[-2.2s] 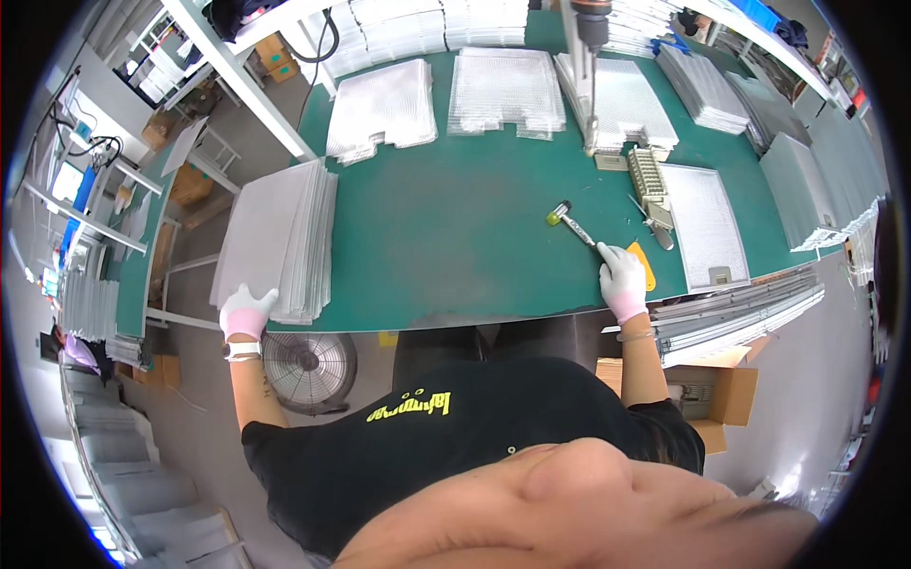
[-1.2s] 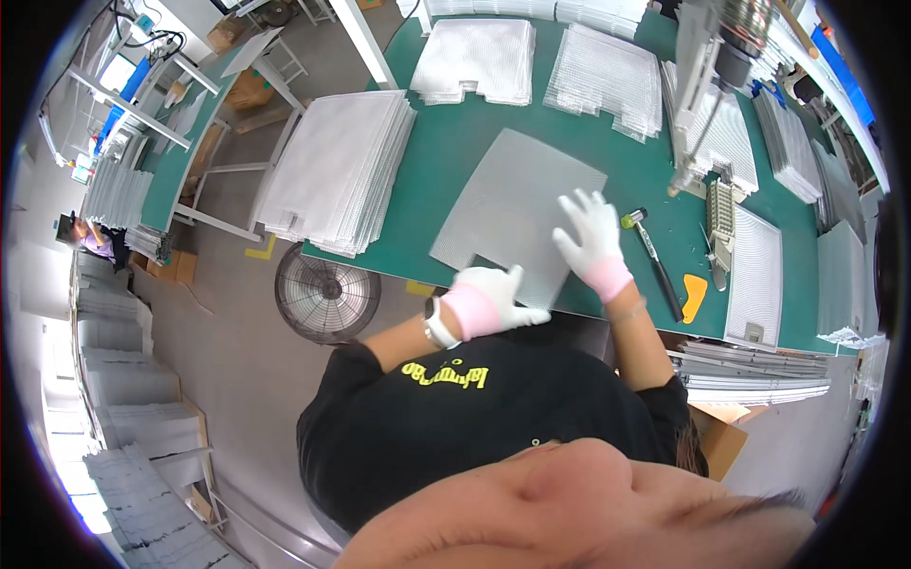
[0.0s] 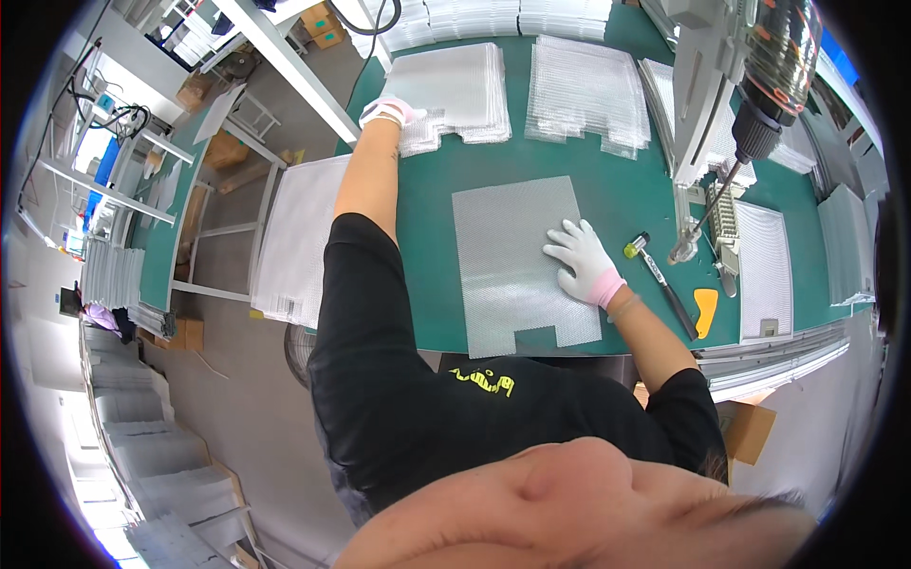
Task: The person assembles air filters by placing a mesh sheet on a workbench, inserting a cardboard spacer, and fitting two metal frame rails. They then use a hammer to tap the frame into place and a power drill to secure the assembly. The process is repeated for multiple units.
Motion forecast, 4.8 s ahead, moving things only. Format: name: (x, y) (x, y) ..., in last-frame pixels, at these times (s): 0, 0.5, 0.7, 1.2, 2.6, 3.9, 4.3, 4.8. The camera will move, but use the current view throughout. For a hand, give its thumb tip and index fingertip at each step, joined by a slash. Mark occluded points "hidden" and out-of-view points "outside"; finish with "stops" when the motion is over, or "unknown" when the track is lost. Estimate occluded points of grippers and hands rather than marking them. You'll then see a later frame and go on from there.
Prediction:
notched silver mesh sheet: (438, 88) (436, 86) (443, 82) (444, 41) (466, 275) (498, 274) (508, 266) (514, 281)
left hand: (419, 113)/(397, 109) (415, 119)/(385, 114) (416, 94)/(389, 98) (385, 62)/(355, 73) (418, 328)/(376, 294) (454, 283)/(431, 245) (475, 306)/(450, 266) (477, 310)/(461, 270)
right hand: (566, 273)/(549, 249) (563, 270)/(546, 247) (565, 271)/(550, 248) (567, 267)/(553, 245) (561, 258)/(576, 201) (568, 303)/(594, 257) (573, 322)/(587, 282) (568, 335)/(580, 305)

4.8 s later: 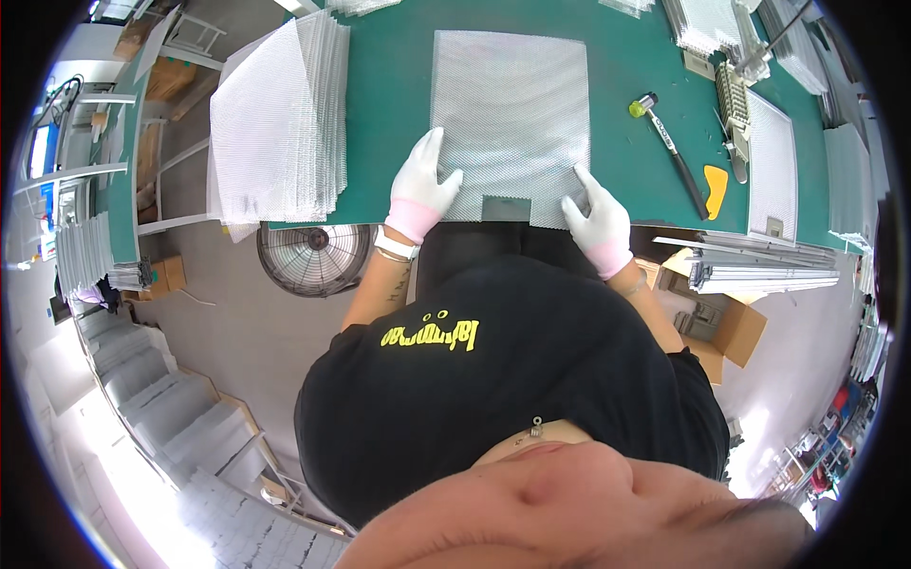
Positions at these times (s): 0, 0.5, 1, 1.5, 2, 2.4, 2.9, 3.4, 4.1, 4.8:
notched silver mesh sheet: (510, 125) (514, 124) (525, 110) (525, 110) (525, 110) (525, 110) (525, 110) (525, 110) hidden hidden
notched silver mesh sheet: outside outside outside outside outside outside (499, 91) (526, 102) (516, 103) (515, 108)
left hand: (460, 173)/(437, 129) (458, 172)/(439, 128) (456, 166)/(447, 124) (467, 175)/(451, 135) (475, 141)/(451, 109) (473, 141)/(454, 108) (422, 145)/(414, 104) (468, 114)/(429, 73) (467, 121)/(435, 87) (464, 123)/(449, 91)
right hand: (567, 200)/(579, 166) (564, 202)/(574, 169) (602, 122)/(606, 106) outside outside outside (613, 162)/(607, 145) (610, 183)/(624, 137) (587, 183)/(587, 155) (607, 178)/(612, 158)

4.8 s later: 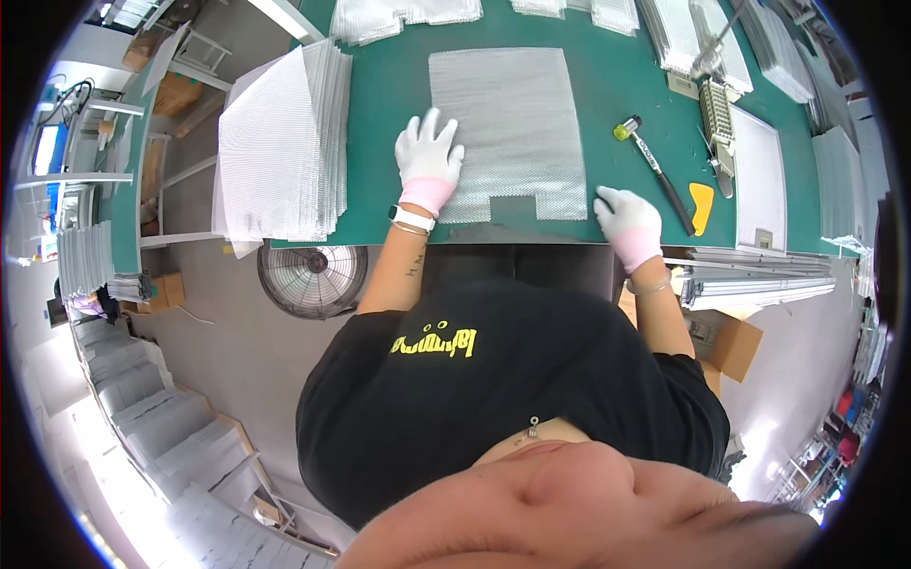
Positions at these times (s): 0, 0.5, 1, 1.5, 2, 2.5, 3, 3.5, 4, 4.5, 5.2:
fine notched mesh sheet: (269, 145) (269, 145) (266, 141) (466, 126) (506, 130) (507, 129) (506, 131) (512, 122) stops
coarse notched mesh sheet: (700, 37) (700, 37) (700, 37) (700, 37) (700, 37) (700, 37) (700, 37) (700, 37) (707, 20) (728, 29) hidden
left hand: (459, 149)/(445, 118) (461, 127)/(452, 110) (318, 187)/(299, 166) (480, 220)/(448, 154) (451, 164)/(429, 134) (449, 164)/(428, 136) (449, 166)/(427, 138) (443, 162)/(443, 128) (444, 160)/(411, 121) (440, 171)/(403, 137) (475, 173)/(464, 136)
right hand: (595, 199)/(600, 180) (558, 182)/(552, 146) (558, 176)/(549, 147) (553, 143)/(545, 97) (571, 151)/(598, 108) (564, 157)/(587, 118) (563, 156)/(576, 125) (657, 28)/(684, 39) (673, 37)/(693, 38) (667, 39)/(691, 36) (675, 37)/(709, 21)

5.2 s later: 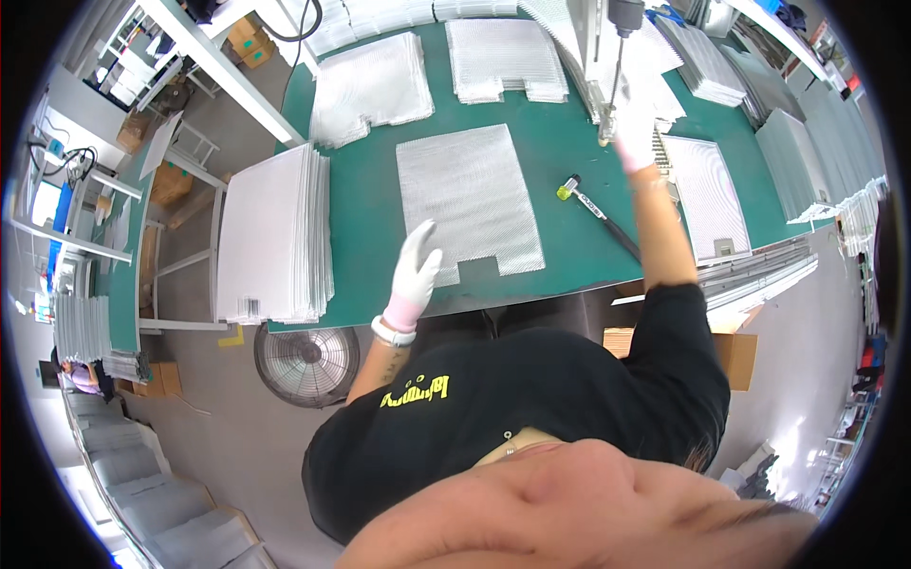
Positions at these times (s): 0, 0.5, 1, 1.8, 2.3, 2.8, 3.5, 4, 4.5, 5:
coarse notched mesh sheet: (612, 50) (457, 181) (460, 198) (464, 204) (468, 205) (473, 237) stops
gray-green plastic latch: hidden hidden hidden hidden hidden (647, 169) (501, 324) (497, 321) (493, 325) (503, 314)
left hand: (441, 254)/(428, 223) (421, 238)/(407, 210) (441, 248)/(409, 213) (441, 249)/(413, 220) (435, 250)/(427, 211) (483, 324)/(465, 279) (469, 310)/(482, 312) (468, 319)/(479, 318) (483, 320)/(491, 326) (487, 347)/(500, 345)
right hand: (592, 92)/(620, 65) (541, 210)/(562, 152) (523, 213)/(542, 164) (516, 217)/(524, 191) (606, 177)/(611, 160) (640, 182)/(635, 165) (512, 324)/(501, 321) (506, 324)/(502, 324) (524, 306)/(519, 315) (495, 321)/(483, 334)

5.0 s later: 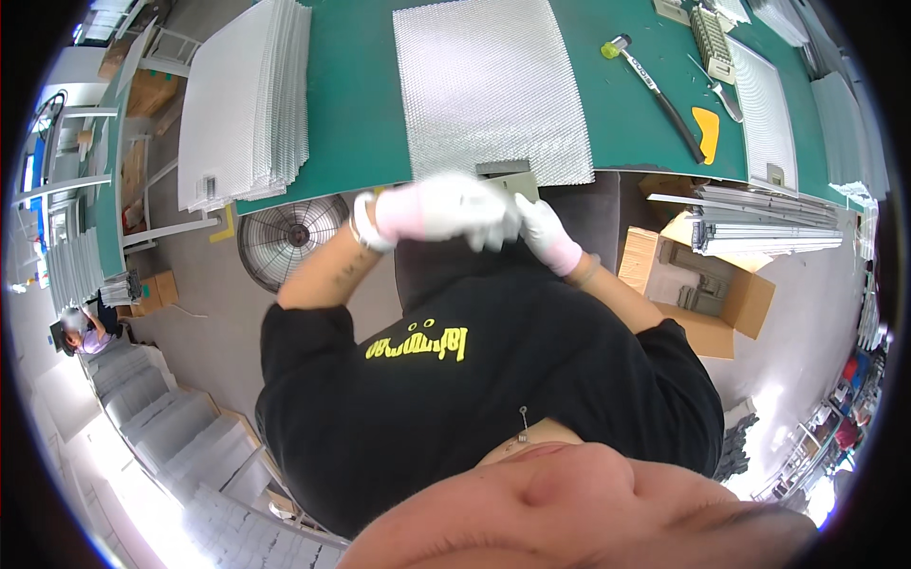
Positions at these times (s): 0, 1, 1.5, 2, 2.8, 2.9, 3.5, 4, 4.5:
coarse notched mesh sheet: (491, 92) (516, 130) (517, 130) (518, 132) (527, 70) (527, 70) (527, 70) (527, 70) (507, 86)
gray-green plastic latch: (518, 188) (562, 219) (564, 221) (566, 221) (529, 147) (529, 147) (529, 147) (529, 147) (497, 165)
bendable metal frame rail: hidden hidden (746, 199) (746, 199) (762, 210) (748, 212) (663, 285) (626, 243) (619, 266)
left hand: (499, 224)/(515, 225) (564, 196)/(578, 151) (561, 201)/(577, 159) (559, 202)/(576, 162) (555, 257)/(564, 243) (572, 232)/(573, 208) (247, 170)/(308, 159) (439, 117)/(441, 100) (565, 171)/(585, 166)
right hand: (507, 197)/(493, 212) (575, 192)/(566, 193) (572, 197)/(570, 191) (578, 194)/(563, 183) (661, 190)/(656, 189) (625, 198)/(619, 192) (782, 218)/(772, 208) (626, 58)/(613, 60) (592, 131)/(584, 108)

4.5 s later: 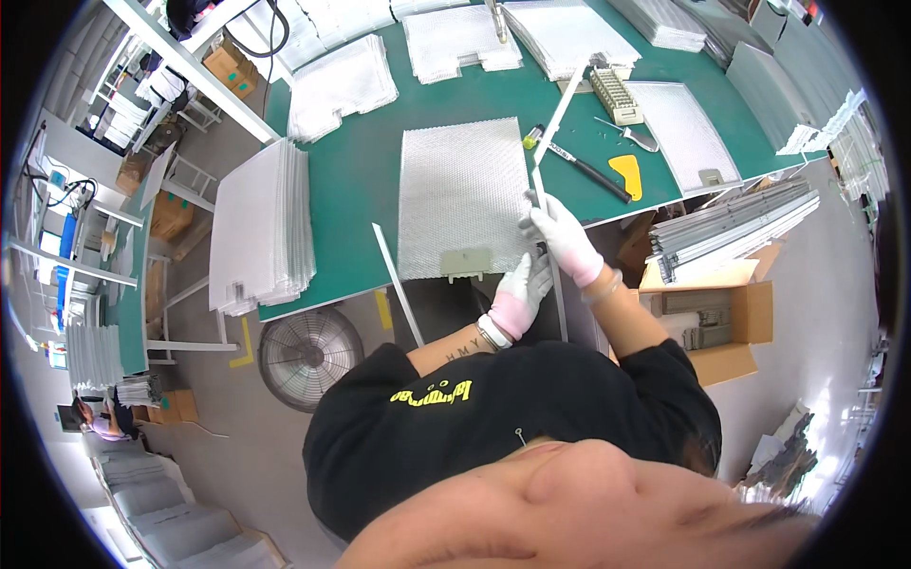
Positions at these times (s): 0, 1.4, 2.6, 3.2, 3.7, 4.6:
coarse notched mesh sheet: (464, 196) (437, 143) (438, 147) (361, 135) (367, 24) (372, 37)
gray-green plastic latch: (467, 262) (441, 188) (451, 201) (409, 258) (391, 119) (400, 122)
bendable metal frame rail: (558, 299) (543, 304) (549, 297) (455, 368) (400, 228) (408, 217)
left hand: (523, 253)/(541, 246) (508, 180)/(510, 168) (384, 220)/(381, 201) (320, 317)/(314, 270) (306, 153)/(307, 150) (292, 159)/(280, 143)
right hand: (532, 212)/(525, 197) (518, 215)/(514, 191) (513, 179)/(526, 188) (500, 206)/(496, 195) (479, 84)/(502, 94) (494, 86)/(499, 87)

